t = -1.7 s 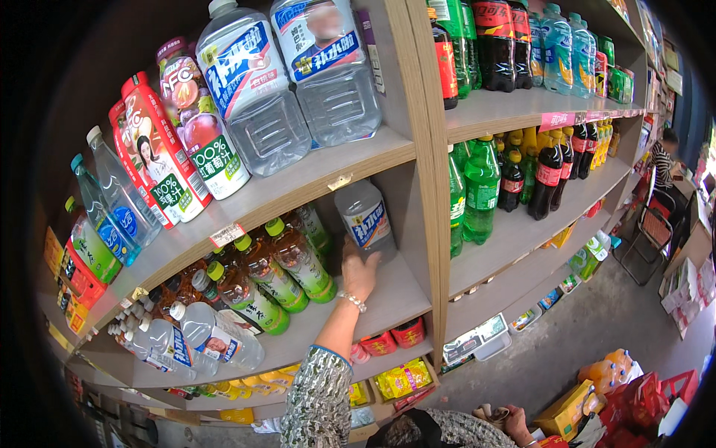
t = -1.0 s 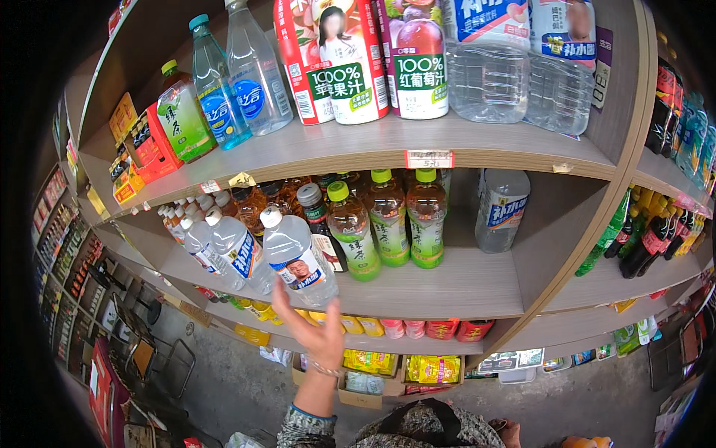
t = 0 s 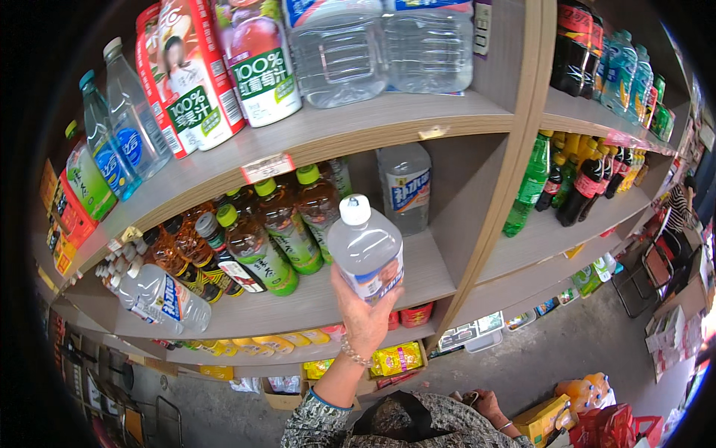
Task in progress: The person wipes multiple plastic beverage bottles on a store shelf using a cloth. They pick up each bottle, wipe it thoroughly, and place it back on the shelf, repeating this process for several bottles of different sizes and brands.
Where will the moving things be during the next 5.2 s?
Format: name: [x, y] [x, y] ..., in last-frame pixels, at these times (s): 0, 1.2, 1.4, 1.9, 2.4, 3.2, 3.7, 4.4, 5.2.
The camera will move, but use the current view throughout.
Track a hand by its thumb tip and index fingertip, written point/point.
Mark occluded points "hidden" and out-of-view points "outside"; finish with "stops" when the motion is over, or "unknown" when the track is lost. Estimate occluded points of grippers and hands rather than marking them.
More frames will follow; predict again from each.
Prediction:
clear bottle with blue label: [367, 253] [412, 228] [413, 233] [419, 209] [416, 216] stops
beige cloth: hidden hidden hidden hidden hidden [387, 295] [368, 306] [362, 292] [373, 314]
left hand: [397, 291]/[346, 258] [442, 273]/[388, 245] [434, 284]/[386, 251] [429, 258]/[389, 229] [400, 295]/[375, 265] [291, 328]/[271, 302] [321, 193]/[305, 161] [298, 308]/[246, 283] [292, 301]/[250, 277]
right hand: [465, 397]/[466, 397] [477, 395]/[476, 396] [473, 397]/[473, 396] [469, 395]/[469, 397] [464, 388]/[464, 386] [401, 285]/[399, 258] [367, 303]/[359, 292] [370, 207]/[372, 189] [370, 212]/[370, 196]

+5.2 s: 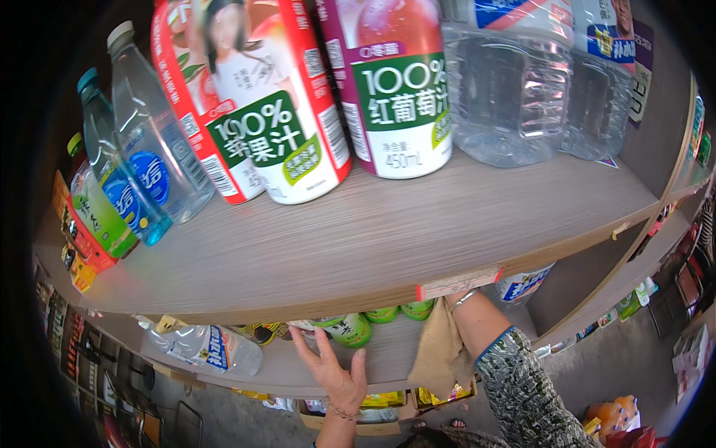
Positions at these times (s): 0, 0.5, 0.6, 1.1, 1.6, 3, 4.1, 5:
clear bottle with blue label: [220, 348] [220, 348] [220, 348] [220, 348] [217, 334] [438, 285] [457, 238] [445, 213]
beige cloth: [439, 353] [430, 359] [428, 356] [445, 336] [441, 346] [497, 434] [508, 429] [511, 420]
left hand: [363, 349]/[316, 326] [350, 350]/[303, 333] [346, 349]/[302, 333] [333, 365]/[278, 355] [240, 345]/[204, 338] [439, 328]/[401, 298] [466, 262]/[431, 266] [457, 229]/[441, 229]
right hand: [440, 244]/[438, 227] [428, 251]/[428, 234] [424, 245]/[425, 229] [447, 243]/[445, 223] [436, 357]/[436, 325] [511, 421]/[508, 411] [523, 419]/[519, 413] [526, 413]/[521, 406]

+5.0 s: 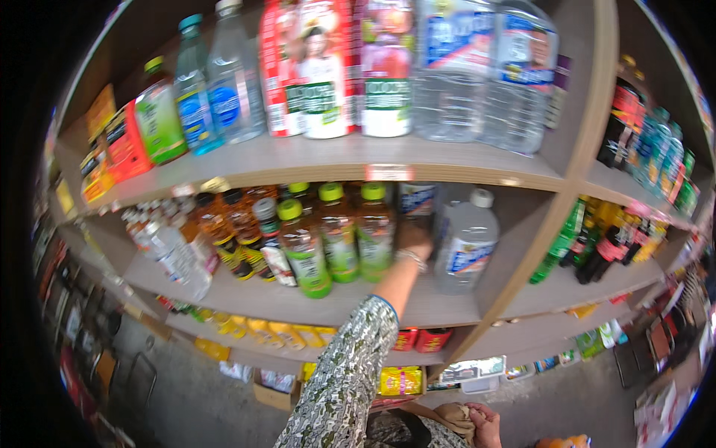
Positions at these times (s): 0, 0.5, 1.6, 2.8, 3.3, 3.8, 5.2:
clear bottle with blue label: [417, 203] [400, 200] stops
clear bottle with blue label: [177, 259] [179, 261] [314, 310] [415, 258] [426, 253] [424, 252] [421, 231]
beige cloth: [453, 418] [450, 410] [443, 411] [409, 337] [428, 328] [421, 323] [420, 329]
left hand: [427, 223]/[415, 222] [207, 285]/[169, 276] [338, 339]/[306, 299] [402, 310]/[380, 275] [412, 324]/[405, 294] [418, 300]/[394, 276] [371, 245]/[351, 211]
right hand: [469, 412]/[465, 406] [467, 405]/[461, 402] [449, 404]/[449, 394] [418, 329]/[431, 295] [425, 318]/[447, 272] [415, 334]/[432, 295] [387, 326]/[391, 297]

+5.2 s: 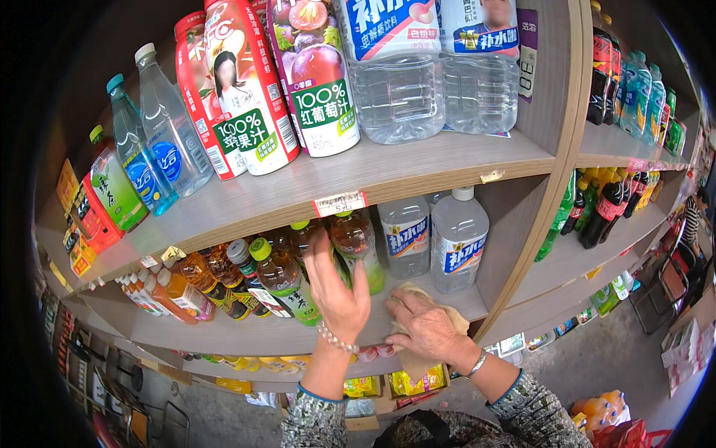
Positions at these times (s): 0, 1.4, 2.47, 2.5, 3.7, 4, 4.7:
beige cloth: [427, 333] [402, 340] [385, 339] [384, 339] [382, 338] [383, 326] [354, 371]
green tea bottle with green cap: [357, 249] [363, 360] [211, 355] [204, 351] [178, 301] stops
green tea bottle with green cap: [286, 283] [286, 283] [286, 283] [286, 283] [286, 281] [293, 288] [304, 375]
left hand: [355, 262]/[325, 233] [390, 367]/[357, 343] [184, 353]/[191, 343] [182, 343]/[188, 336] [294, 281]/[259, 252] [313, 290]/[281, 266] [335, 387]/[279, 352]
right hand: [392, 337]/[391, 307] [348, 305]/[344, 306] [373, 314]/[376, 296] [373, 314]/[376, 296] [371, 313]/[376, 296] [381, 285]/[378, 272] [319, 320]/[322, 322]

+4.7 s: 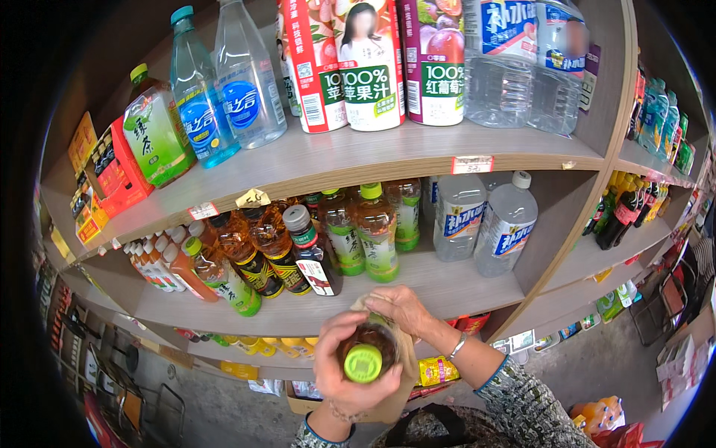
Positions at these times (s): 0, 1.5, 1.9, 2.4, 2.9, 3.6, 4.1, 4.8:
beige cloth: [397, 353] [429, 297] [432, 314] [432, 321] [396, 280] [396, 337] [432, 400] [475, 412]
green tea bottle with green cap: [368, 351] [246, 283] stops
dark drink bottle with grey cap: [313, 253] [313, 253] [313, 253] [311, 243] [361, 297] [333, 330] [384, 376] [475, 383]
left hand: [400, 363]/[344, 325] [257, 275]/[209, 262] [297, 291]/[259, 266] [327, 238]/[288, 222] [364, 292]/[352, 280] [302, 323]/[297, 309] [357, 372]/[354, 345] [488, 386]/[491, 363]
right hand: [365, 298]/[365, 302] [411, 330]/[406, 284] [431, 319]/[415, 295] [446, 310]/[440, 285] [413, 306]/[413, 265] [387, 290]/[385, 284] [434, 355]/[406, 366] [499, 378]/[474, 383]

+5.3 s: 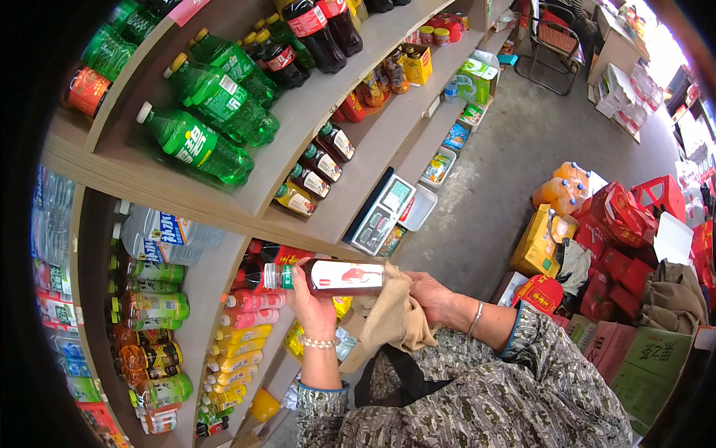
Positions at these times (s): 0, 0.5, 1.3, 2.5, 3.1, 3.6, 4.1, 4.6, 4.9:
beige cloth: [390, 316] [393, 302] [459, 290] [469, 298] stops
dark drink bottle with grey cap: [330, 277] [350, 263] [329, 215] [319, 204] [320, 207] [322, 207] [320, 210] [316, 217] [315, 217]
left hand: [293, 268]/[304, 259] [345, 256]/[338, 244] [318, 207]/[311, 204] [305, 193]/[288, 186] [295, 214]/[296, 199] [305, 211]/[298, 194] [308, 204]/[291, 200] [301, 208]/[282, 207] [302, 218]/[285, 211]
right hand: [387, 275]/[377, 277] [390, 269]/[389, 250] [470, 278]/[469, 263] [479, 291]/[479, 276] [477, 290]/[477, 276] [474, 290]/[474, 275] [475, 289]/[475, 276] stops

